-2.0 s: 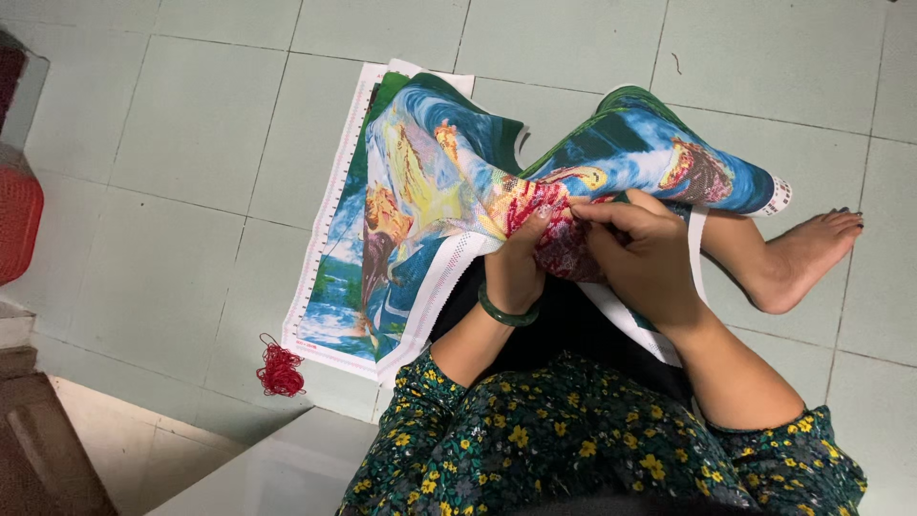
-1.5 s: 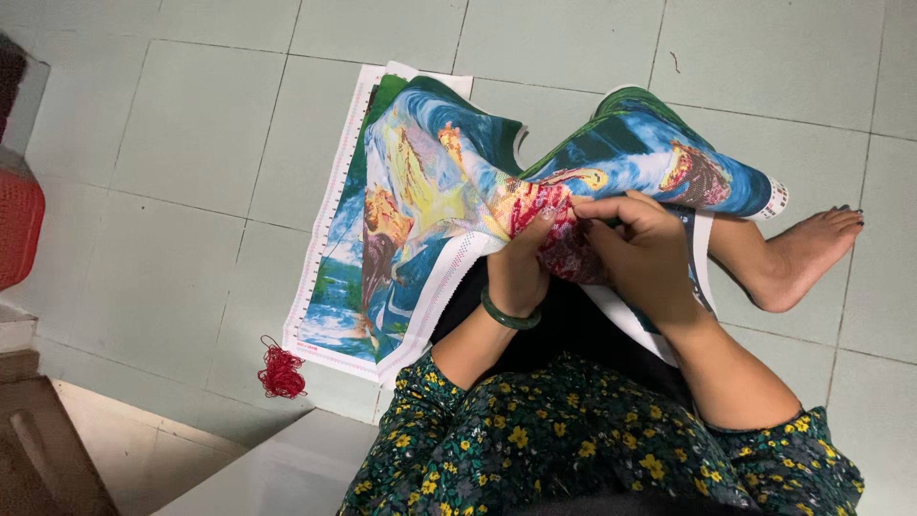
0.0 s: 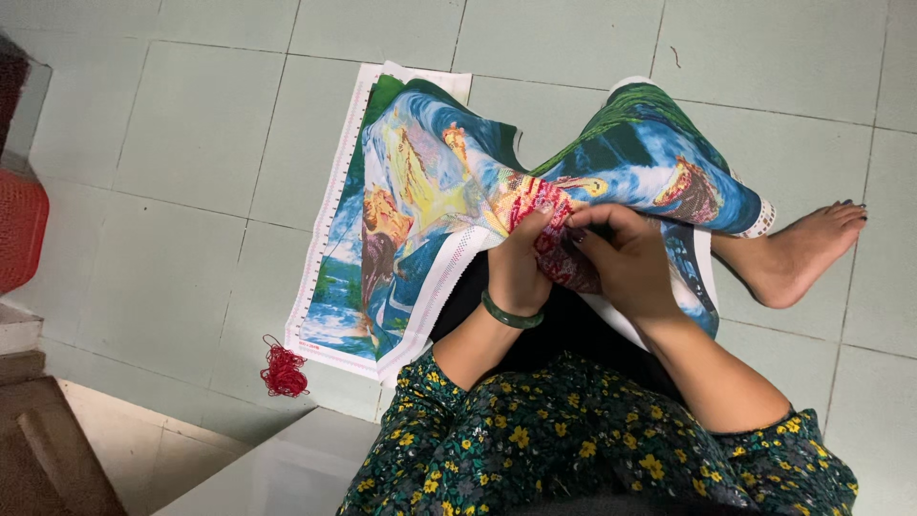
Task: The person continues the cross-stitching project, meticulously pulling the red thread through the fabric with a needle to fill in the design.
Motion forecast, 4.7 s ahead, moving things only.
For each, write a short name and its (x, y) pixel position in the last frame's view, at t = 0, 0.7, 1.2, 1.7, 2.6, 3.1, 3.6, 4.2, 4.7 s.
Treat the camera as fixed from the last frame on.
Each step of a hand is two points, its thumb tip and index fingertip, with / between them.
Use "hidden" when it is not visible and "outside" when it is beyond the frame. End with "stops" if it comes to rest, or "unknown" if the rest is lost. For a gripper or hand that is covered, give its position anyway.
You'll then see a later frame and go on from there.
needle with red thread: (565, 222) (568, 219) (568, 219) (568, 220) (569, 221) (570, 222) (572, 224) (574, 220) (602, 203)
right hand: (577, 236)/(573, 220) (584, 235)/(576, 216) (587, 235)/(577, 214) (587, 238)/(573, 216) (591, 239)/(577, 216) (587, 236)/(579, 217) (581, 230)/(578, 216) (578, 227)/(580, 219) (615, 205)/(619, 192)

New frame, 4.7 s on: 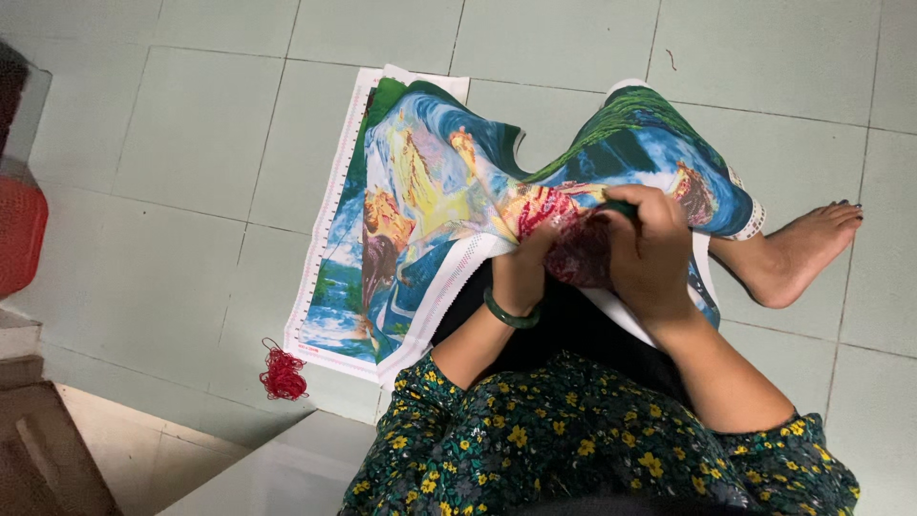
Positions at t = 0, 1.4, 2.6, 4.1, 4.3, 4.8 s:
needle with red thread: (598, 205) (705, 181) (568, 213) (572, 229) (574, 215) (600, 181)
right hand: (610, 207)/(614, 194) (745, 184)/(724, 177) (601, 220)/(577, 215) (603, 228)/(584, 235) (588, 205)/(578, 216) (615, 175)/(610, 180)

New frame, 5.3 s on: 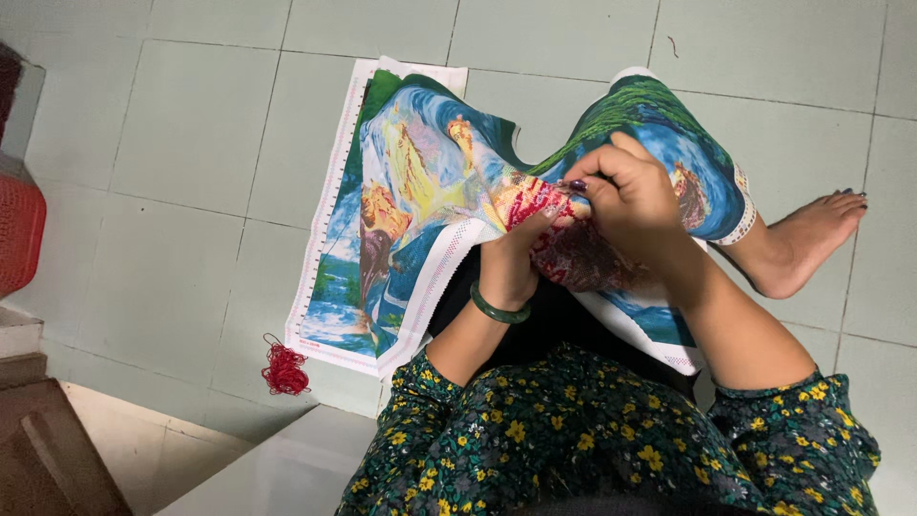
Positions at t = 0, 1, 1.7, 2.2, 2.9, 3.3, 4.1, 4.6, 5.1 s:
needle with red thread: (562, 183) (552, 164) (556, 206) (556, 206) (560, 211) (555, 220) (555, 219) (556, 219) (565, 216)
left hand: (549, 207)/(532, 180) (551, 210)/(534, 182) (535, 208)/(514, 184) (536, 212)/(516, 191) (543, 209)/(516, 181) stops
right hand: (586, 177)/(576, 182) (574, 160)/(562, 165) (584, 215)/(568, 211) (586, 217)/(567, 210) (580, 220)/(565, 213) (568, 232)/(561, 222) (566, 229)/(560, 216) (572, 227)/(563, 215) (589, 228)/(574, 220)

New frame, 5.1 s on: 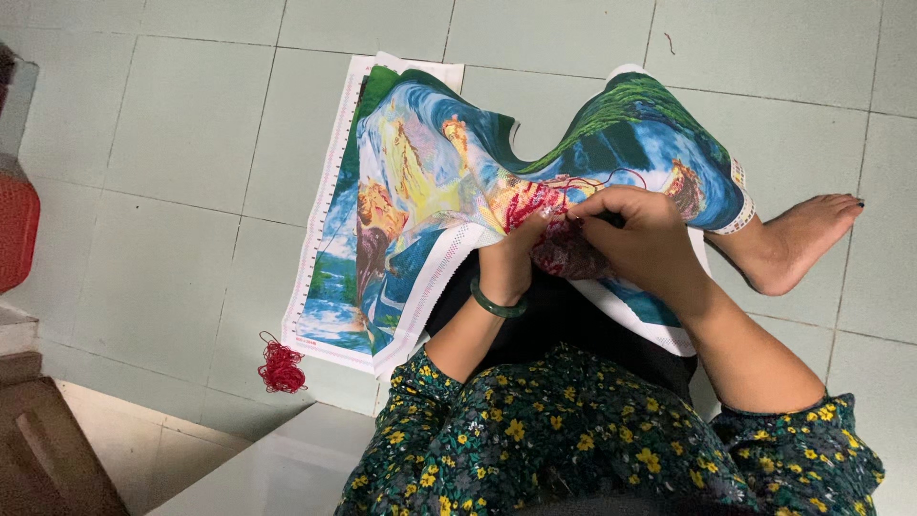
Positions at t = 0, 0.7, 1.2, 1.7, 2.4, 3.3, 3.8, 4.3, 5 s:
needle with red thread: (565, 214) (564, 210) (567, 210) (568, 211) (555, 211) (857, 255) (573, 209) stops
left hand: (545, 209)/(516, 176) (548, 201)/(523, 172) (558, 206)/(540, 183) (564, 222)/(543, 200) (569, 205)/(537, 187) (535, 205)/(524, 180) (539, 206)/(534, 185) stops
right hand: (589, 226)/(574, 217) (584, 205)/(574, 214) (584, 193)/(579, 214) (579, 197)/(607, 201) (566, 218)/(560, 228) (770, 240)/(765, 213) (612, 209)/(586, 216) (603, 213)/(584, 215) (591, 219)/(579, 208)

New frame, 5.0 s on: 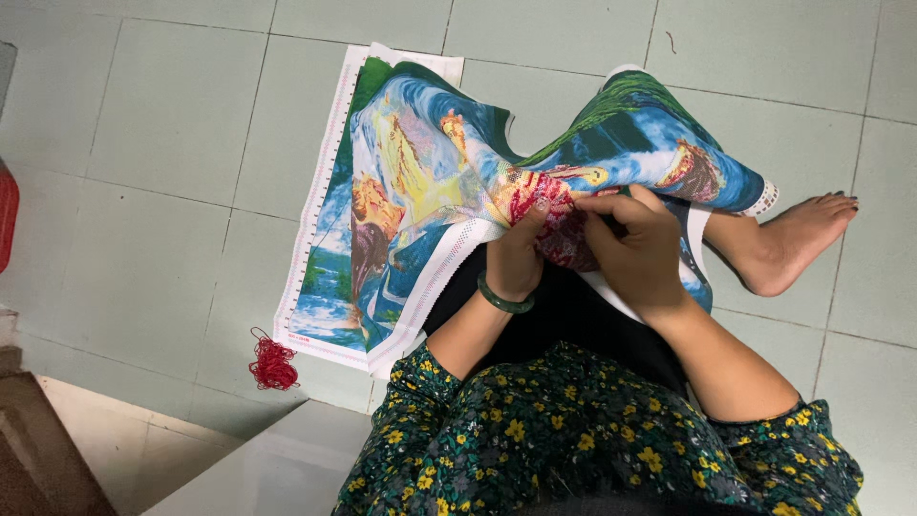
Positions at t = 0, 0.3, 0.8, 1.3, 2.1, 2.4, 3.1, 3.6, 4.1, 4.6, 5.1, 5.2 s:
left hand: (539, 201)/(539, 177) (539, 200)/(539, 177) (532, 199)/(531, 176) (535, 202)/(530, 177) (538, 202)/(535, 180) (537, 203)/(535, 179) (541, 203)/(536, 181) (540, 198)/(534, 174) (547, 205)/(536, 181) (551, 204)/(538, 177) (555, 190)/(537, 169) (557, 190)/(535, 167)

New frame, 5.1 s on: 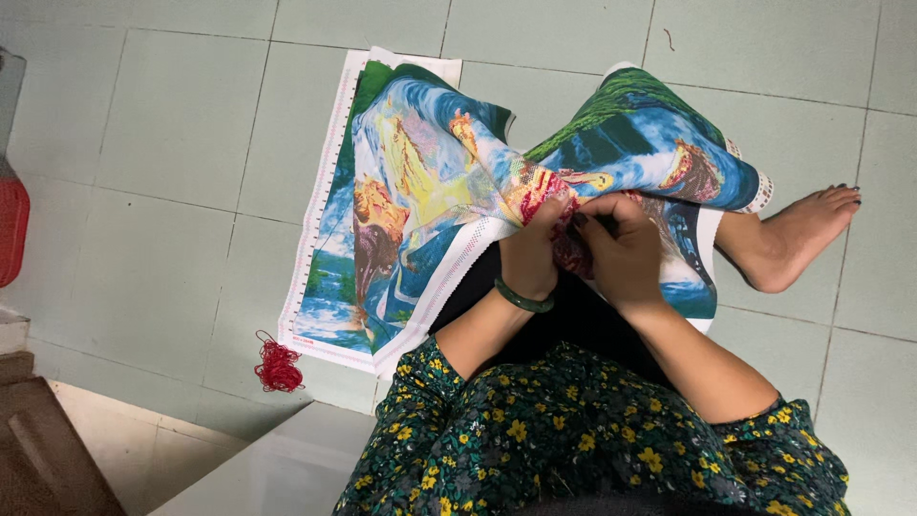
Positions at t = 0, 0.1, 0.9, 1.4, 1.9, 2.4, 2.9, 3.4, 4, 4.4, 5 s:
needle with red thread: (573, 212) (573, 212) (574, 209) (572, 209) (573, 210) (571, 209) (577, 200) (581, 196) (584, 193) (670, 144) (915, 131)
left hand: (554, 190)/(536, 169) (556, 190)/(534, 167) (556, 196)/(533, 169) (554, 198)/(531, 169) (552, 197)/(529, 166) (552, 206)/(533, 175) (559, 214)/(545, 189) (569, 191)/(545, 171) (589, 183)/(557, 168) (560, 245)/(572, 210) (555, 217)/(583, 215)
right hand: (582, 219)/(580, 211) (581, 218)/(580, 210) (576, 215)/(579, 206) (573, 213)/(577, 207) (572, 215)/(578, 206) (576, 215)/(576, 207) (580, 206)/(602, 198) (593, 183)/(589, 191) (589, 183)/(591, 191) (667, 147)/(679, 144) (870, 128)/(864, 123)

